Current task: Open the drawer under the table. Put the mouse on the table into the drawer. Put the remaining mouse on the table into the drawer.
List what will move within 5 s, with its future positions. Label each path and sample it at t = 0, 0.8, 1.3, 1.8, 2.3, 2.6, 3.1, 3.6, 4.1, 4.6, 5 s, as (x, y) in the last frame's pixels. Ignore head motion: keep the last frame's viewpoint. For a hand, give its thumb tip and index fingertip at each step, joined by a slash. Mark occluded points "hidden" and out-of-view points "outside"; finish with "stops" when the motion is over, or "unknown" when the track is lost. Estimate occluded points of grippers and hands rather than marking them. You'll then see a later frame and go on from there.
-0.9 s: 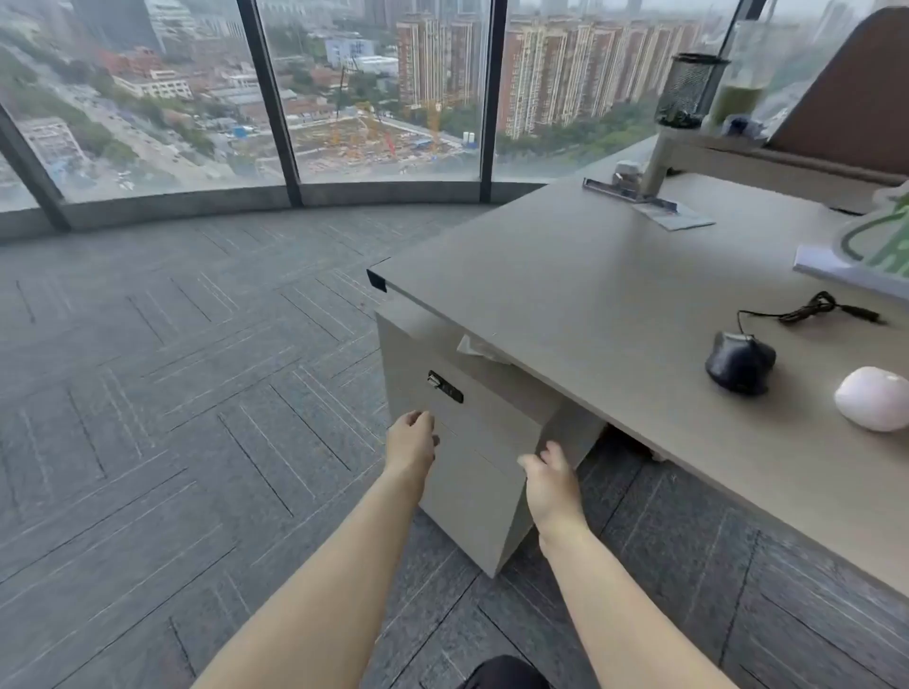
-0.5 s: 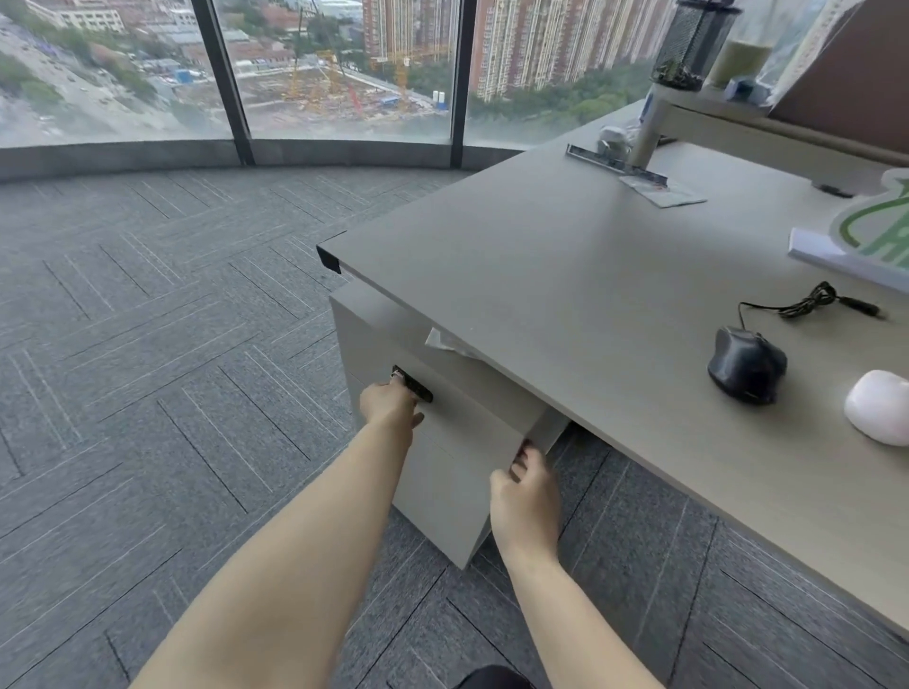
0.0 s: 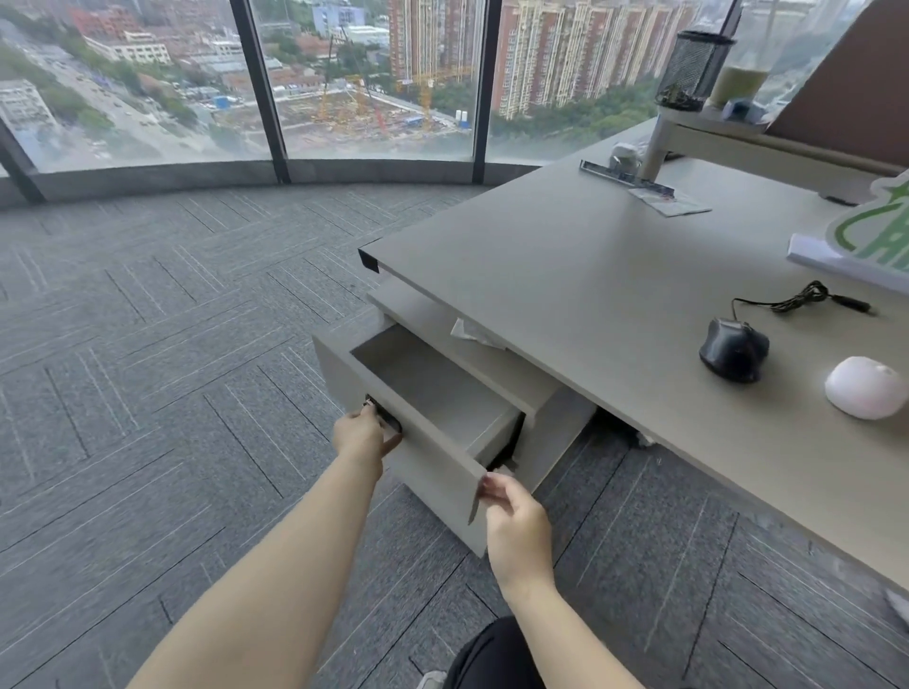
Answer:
grey cabinet drawer: (415, 402) (337, 474) (381, 459) stops
black wired mouse: (733, 349) (733, 349) (733, 349) (737, 342) (654, 157) (382, 248) (361, 416) (370, 436) (366, 453) stops
pale pink wireless mouse: (865, 386) (865, 386) (865, 386) (881, 376) (778, 281) (493, 331) (462, 400) (443, 440) stops
left hand: (376, 415)/(380, 412) (169, 524)/(176, 516) (710, 356)/(698, 321) (748, 358)/(730, 325) (655, 199)/(649, 117) (398, 274)/(379, 217) (372, 429)/(355, 402) (370, 425)/(366, 409) (728, 360)/(728, 341) outside outside
right hand: (495, 509)/(476, 477) (375, 654)/(339, 642) (858, 393)/(887, 350) (841, 388)/(839, 372) (745, 287)/(788, 224) (465, 345)/(485, 287) (425, 435)/(422, 409) (449, 391)/(438, 368) (883, 378)/(851, 353) outside outside

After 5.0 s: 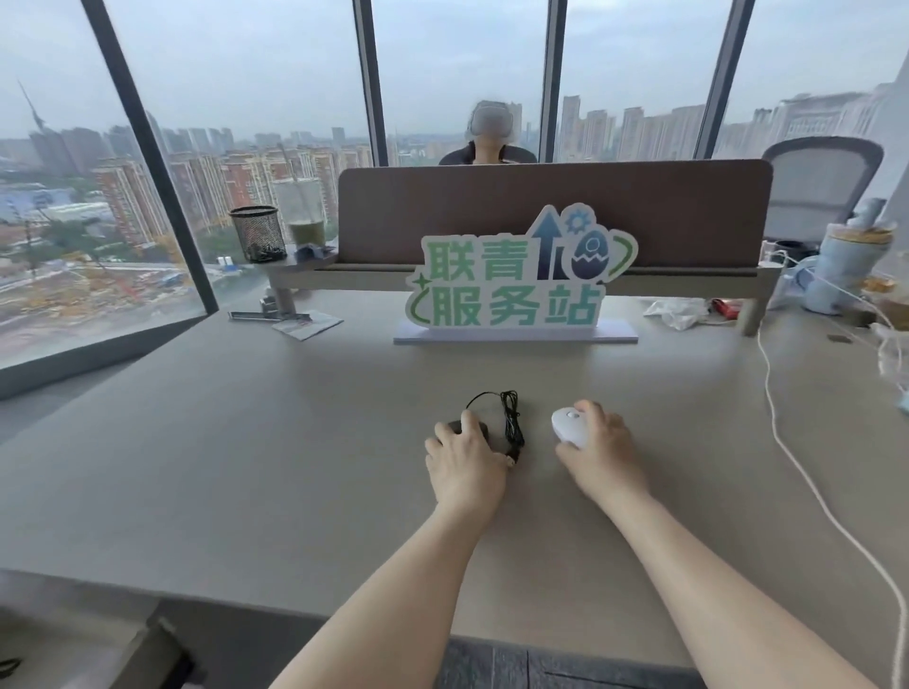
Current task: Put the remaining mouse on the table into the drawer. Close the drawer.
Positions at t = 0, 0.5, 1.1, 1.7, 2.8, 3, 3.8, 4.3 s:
grey cabinet drawer: (71, 654) (71, 654) (71, 654) (71, 654) outside outside (25, 665) (52, 626)
black wired mouse: (467, 433) (111, 437) outside outside outside outside hidden hidden
white wireless mouse: (572, 426) (327, 421) outside outside outside outside hidden hidden
left hand: (490, 454)/(474, 429) (173, 451)/(134, 392) outside outside outside outside outside/(28, 654) (63, 661)/(66, 611)
right hand: (566, 446)/(577, 412) (322, 443)/(341, 391) outside outside outside outside outside/(182, 633) (145, 640)/(184, 628)

